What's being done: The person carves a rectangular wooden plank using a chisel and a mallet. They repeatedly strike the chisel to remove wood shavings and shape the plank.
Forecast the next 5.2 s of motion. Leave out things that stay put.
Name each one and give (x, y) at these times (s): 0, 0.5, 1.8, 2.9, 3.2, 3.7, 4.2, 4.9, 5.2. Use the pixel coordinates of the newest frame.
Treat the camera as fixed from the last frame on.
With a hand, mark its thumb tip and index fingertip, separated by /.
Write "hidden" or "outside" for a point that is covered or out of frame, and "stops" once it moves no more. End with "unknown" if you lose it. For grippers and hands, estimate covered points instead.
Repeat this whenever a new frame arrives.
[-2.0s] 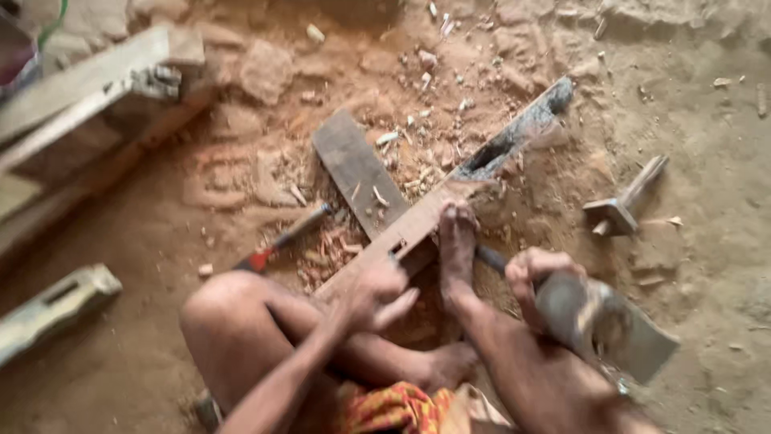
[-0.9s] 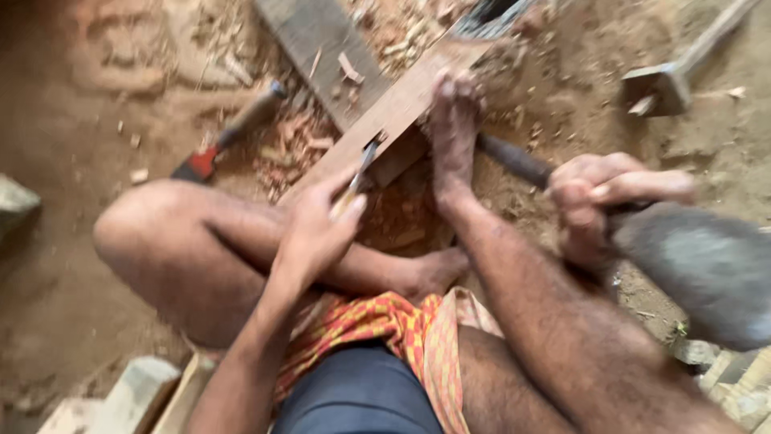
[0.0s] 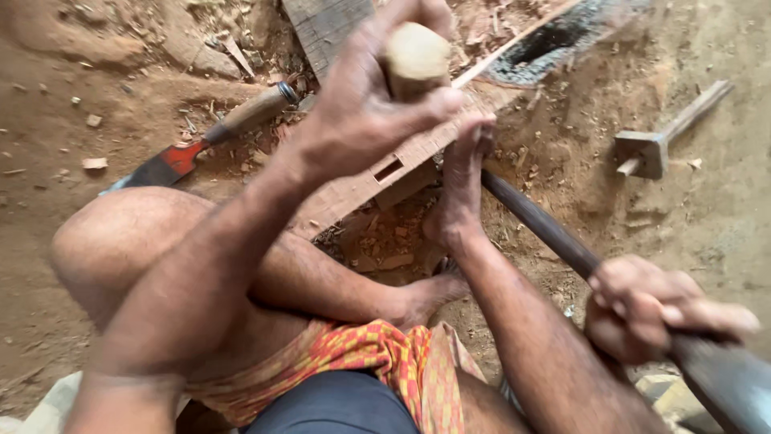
narrow chisel with wooden handle: (413, 66) (436, 110) hidden (341, 186) (387, 142) (382, 151) (341, 205) (355, 195) (329, 172)
iron adze with dark handle: (681, 344) (653, 304) (490, 200) (530, 261) (536, 247) (609, 255) (636, 281) (663, 272) (682, 282)
left hand: (478, 90)/(466, 36) (491, 146)/(463, 132) (435, 191)/(453, 155) (374, 196)/(356, 193) (406, 156)/(388, 164) (408, 165)/(396, 176) (369, 210)/(368, 216) (337, 213)/(337, 238) (400, 230)/(378, 202)
right hand: (479, 139)/(483, 125) (458, 143)/(444, 138) (496, 179)/(509, 148) (458, 139)/(458, 117) (439, 131)/(440, 111) (459, 148)/(452, 106) (467, 144)/(464, 109) (473, 143)/(474, 105) (431, 154)/(457, 109)

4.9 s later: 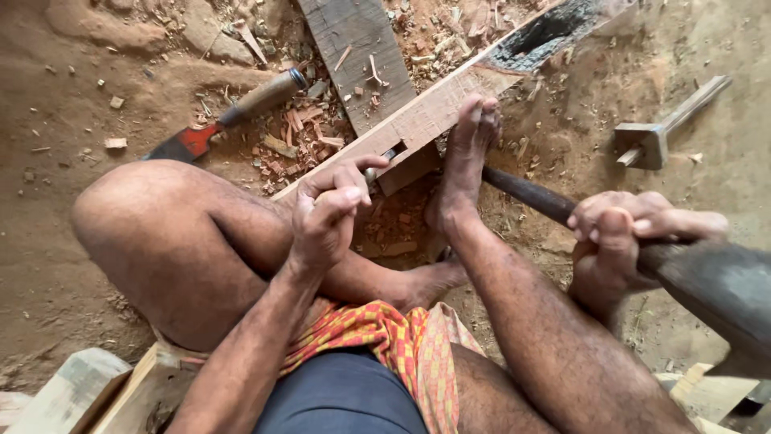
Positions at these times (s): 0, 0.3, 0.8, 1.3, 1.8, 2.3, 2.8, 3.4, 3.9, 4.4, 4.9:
narrow chisel with wooden handle: (365, 177) (344, 139) (408, 84) (428, 120) (464, 106) (493, 94) (459, 98) (491, 142) (479, 119) (500, 81) (449, 64)
iron adze with dark handle: (669, 263) (688, 272) (683, 292) (682, 194) (569, 157) (695, 205) (718, 282) (722, 257) (673, 252) (700, 265) (695, 301)
left hand: (347, 194)/(347, 220) (411, 194)/(390, 171) (451, 98)/(439, 106) (471, 138)/(455, 125) (469, 156)/(463, 103) (511, 114)/(511, 105) (491, 131)/(468, 118) (512, 158)/(502, 124) (491, 157)/(473, 153) (507, 110)/(507, 107) (477, 80)/(485, 84)
right hand: (479, 139)/(480, 100) (438, 151)/(463, 104) (474, 113)/(480, 110) (482, 138)/(452, 132) (479, 143)/(462, 139) (476, 136)/(472, 128) (472, 131)/(445, 120) (468, 146)/(454, 138) (468, 135)/(455, 128) (481, 127)/(456, 119) (474, 124)/(453, 127)

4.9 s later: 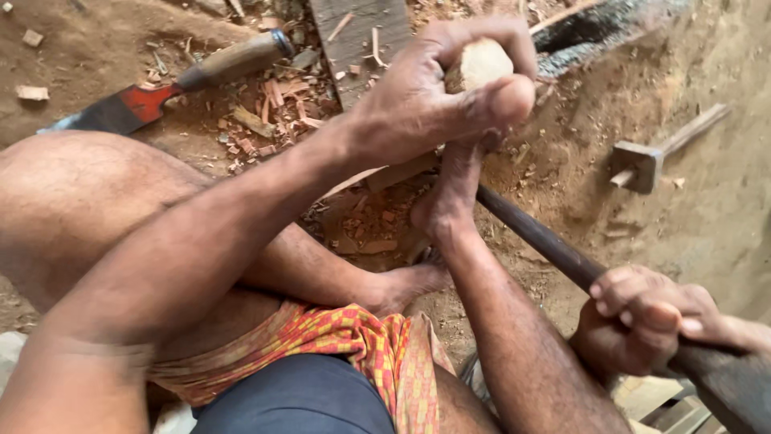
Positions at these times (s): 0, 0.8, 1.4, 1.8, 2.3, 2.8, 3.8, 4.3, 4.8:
narrow chisel with wooden handle: (479, 68) (494, 112) (506, 113) (529, 92) (516, 106) (506, 112) (468, 159) (494, 83) (425, 101)
iron adze with dark handle: (675, 350) (677, 256) (696, 231) (721, 193) (716, 200) (676, 250) (563, 177) (600, 291) (597, 314)
left hand: (517, 102)/(515, 96) (522, 149)/(493, 123) (507, 136)/(494, 124) (537, 107)/(521, 111) (523, 114)/(515, 114) (535, 121)/(511, 120) (509, 174)/(518, 154) (494, 118)/(499, 114) (495, 135)/(453, 133)
right hand: (482, 127)/(452, 119) (436, 132)/(444, 126) (405, 155)/(432, 136) (437, 132)/(448, 114) (431, 135)/(445, 119) (450, 137)/(434, 128) (494, 210)/(498, 186) (468, 130)/(451, 98) (449, 144)/(469, 110)

